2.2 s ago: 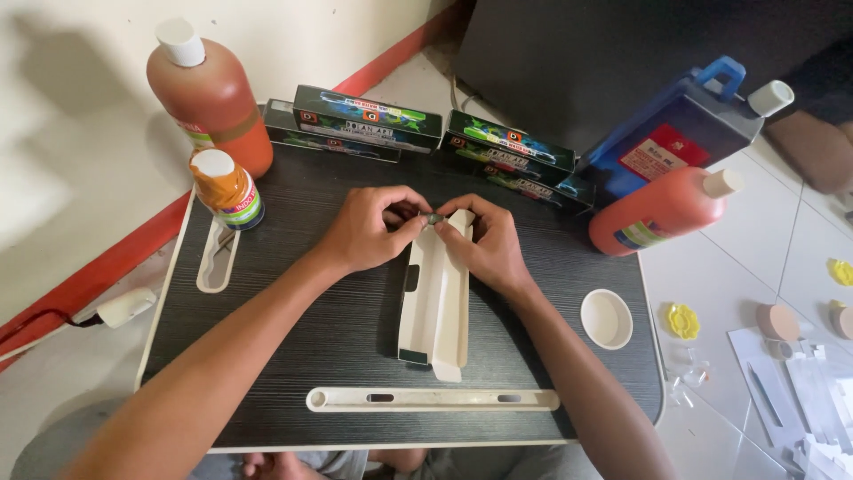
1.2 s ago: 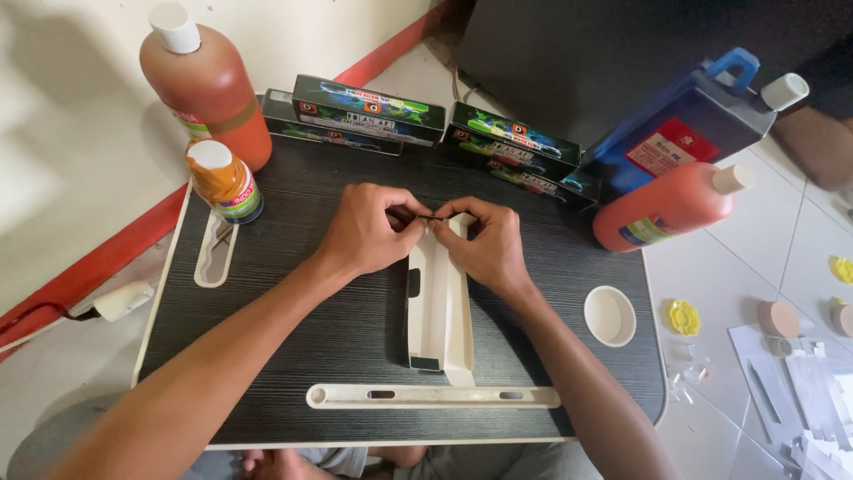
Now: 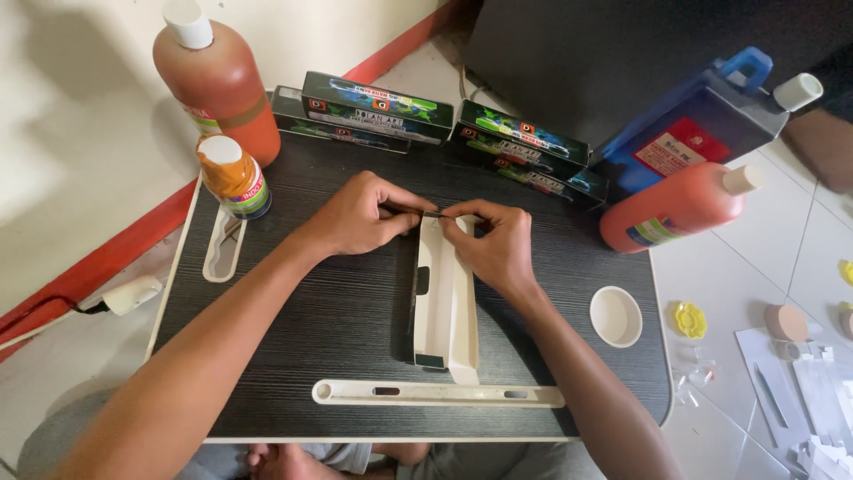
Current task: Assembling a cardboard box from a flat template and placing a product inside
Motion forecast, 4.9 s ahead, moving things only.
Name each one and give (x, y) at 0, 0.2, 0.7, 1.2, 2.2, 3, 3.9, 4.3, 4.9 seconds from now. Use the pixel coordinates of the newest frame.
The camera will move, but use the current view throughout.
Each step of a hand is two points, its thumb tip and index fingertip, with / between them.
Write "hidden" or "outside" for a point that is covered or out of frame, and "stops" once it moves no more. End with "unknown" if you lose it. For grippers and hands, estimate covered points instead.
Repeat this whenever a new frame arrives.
black printed cardboard box with white interior: (445, 296) (445, 296) (435, 298) (433, 299) (454, 228) (454, 215) (451, 200) stops
left hand: (412, 219)/(435, 207) (415, 220)/(432, 206) (425, 215)/(432, 212) (426, 214)/(430, 214) (403, 211)/(388, 181) (396, 226)/(384, 203) (399, 217)/(379, 195) stops
right hand: (447, 224)/(446, 213) (444, 224)/(446, 213) (445, 225)/(444, 213) (445, 224)/(441, 212) (479, 239)/(479, 181) (506, 211)/(484, 190) (543, 209)/(503, 172) (525, 217)/(506, 183) (514, 219)/(500, 195)

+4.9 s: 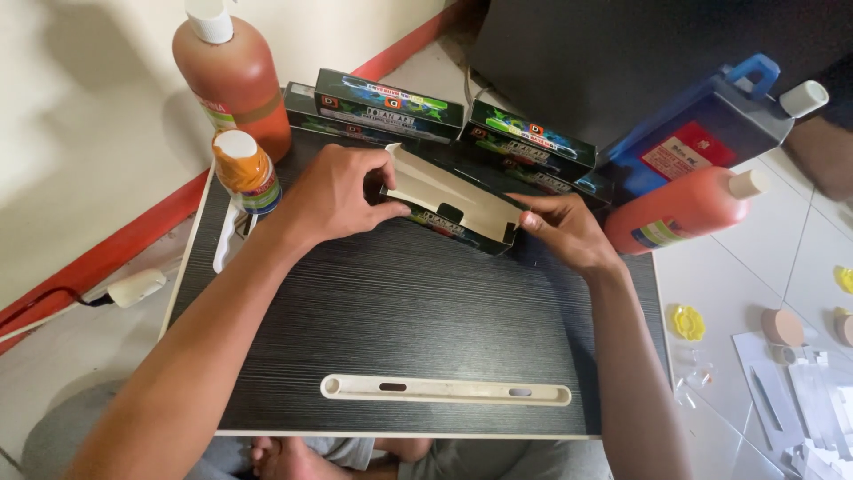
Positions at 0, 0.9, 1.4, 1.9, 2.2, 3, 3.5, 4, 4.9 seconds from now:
black printed cardboard box with white interior: (452, 203) (452, 213) (454, 207) (455, 208) (453, 211) (454, 219) (455, 220) (454, 215) (455, 223)
left hand: (399, 213)/(387, 190) (376, 182)/(391, 165) (382, 183)/(402, 158) (397, 173)/(409, 151) (399, 174)/(406, 155) (386, 199)/(409, 180) (389, 202)/(409, 184) (424, 210)/(415, 174) (439, 219)/(440, 217)
right hand: (518, 219)/(504, 194) (511, 238)/(501, 205) (519, 220)/(503, 194) (517, 233)/(507, 197) (511, 239)/(504, 201) (517, 243)/(502, 210) (521, 233)/(507, 209) (515, 233)/(502, 209) (511, 245)/(496, 199)

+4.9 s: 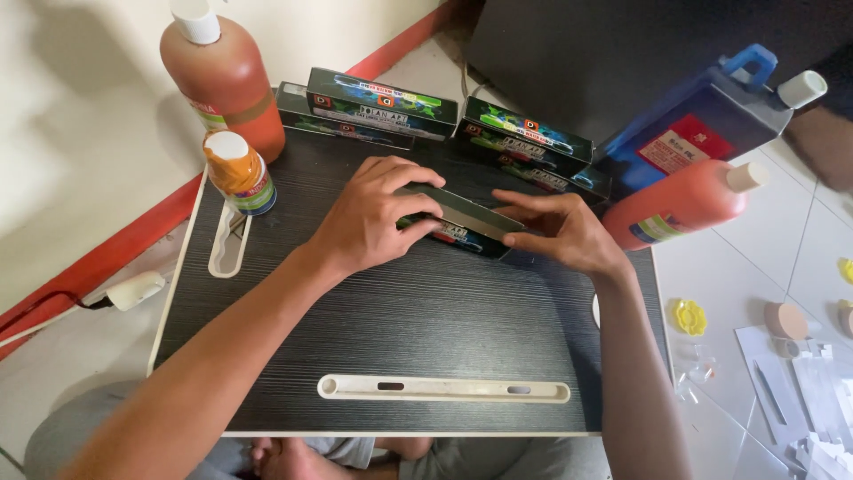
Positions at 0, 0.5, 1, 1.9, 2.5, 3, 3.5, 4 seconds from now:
left hand: (437, 218)/(437, 216) (431, 219)/(429, 224) (430, 224)/(431, 224) (407, 210)/(415, 203) (401, 218)/(412, 205) (424, 247)/(436, 225) (432, 243)/(432, 236) (431, 241)/(436, 235)
right hand: (510, 242)/(495, 196) (510, 243)/(494, 220) (508, 245)/(494, 220) (502, 244)/(490, 225) (504, 241)/(489, 223) (472, 259)/(464, 238) (456, 231)/(457, 215) (450, 244)/(445, 229)

